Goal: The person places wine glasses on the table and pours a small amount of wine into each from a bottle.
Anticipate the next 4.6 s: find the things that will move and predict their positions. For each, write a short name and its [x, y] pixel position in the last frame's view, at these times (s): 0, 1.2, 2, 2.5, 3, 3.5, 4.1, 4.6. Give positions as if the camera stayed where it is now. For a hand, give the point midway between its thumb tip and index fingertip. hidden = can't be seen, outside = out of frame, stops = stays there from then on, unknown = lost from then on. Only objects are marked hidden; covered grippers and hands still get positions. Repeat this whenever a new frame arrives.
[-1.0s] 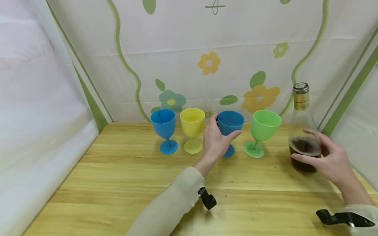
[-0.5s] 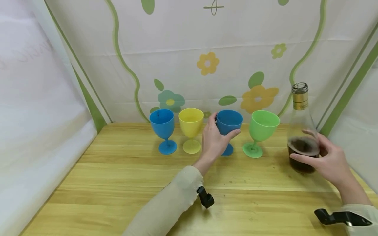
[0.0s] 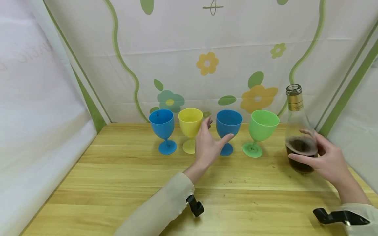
yellow plastic goblet: [191, 127] [191, 127] [191, 127] [194, 126] [194, 127] [194, 128] [195, 130] [197, 132]
left hand: [222, 125] [191, 136] [193, 130] [193, 124] [194, 119] [193, 120] [195, 123] [197, 126]

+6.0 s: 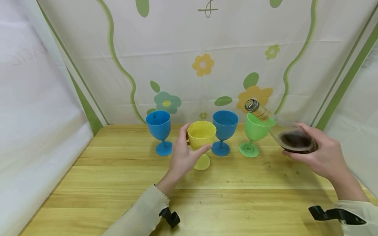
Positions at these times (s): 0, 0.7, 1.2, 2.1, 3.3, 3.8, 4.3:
glass wine bottle: [285, 132] [282, 134] [277, 135] [271, 138] [267, 140] stops
yellow plastic goblet: [202, 141] [206, 143] [208, 146] stops
left hand: [202, 135] [205, 137] [209, 140] stops

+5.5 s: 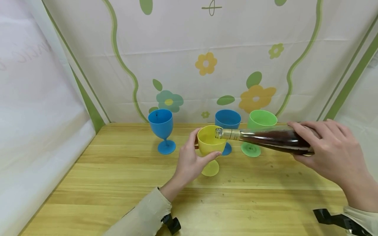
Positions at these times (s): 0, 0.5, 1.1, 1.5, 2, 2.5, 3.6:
right hand: [295, 137] [296, 137] [298, 137] [298, 137] [296, 138] [292, 141] [282, 144]

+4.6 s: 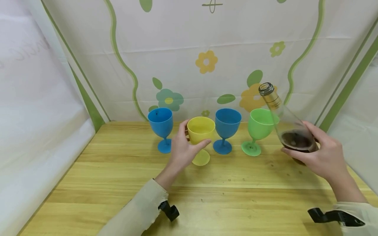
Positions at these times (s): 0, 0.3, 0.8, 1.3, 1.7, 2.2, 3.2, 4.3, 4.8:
glass wine bottle: [291, 130] [294, 131] [295, 132] [296, 136] stops
yellow plastic goblet: [201, 136] [199, 133] [198, 130] [197, 128] stops
left hand: [201, 130] [199, 127] [197, 124] [197, 121] [196, 118] [195, 119] [186, 131] [156, 127] [158, 120]

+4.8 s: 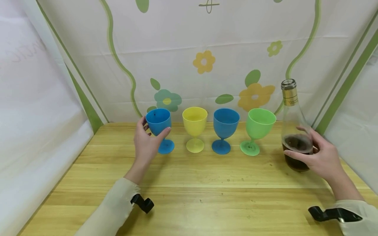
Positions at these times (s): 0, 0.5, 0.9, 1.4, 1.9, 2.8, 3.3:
glass wine bottle: [295, 135] [295, 135] [296, 135] [296, 135] [291, 135] [288, 132] [286, 131]
blue plastic goblet: [160, 127] [160, 127] [160, 128] [164, 131] [166, 133] [174, 139] [184, 143]
left hand: [156, 121] [157, 119] [158, 120] [162, 123] [164, 126] [173, 133] [183, 137]

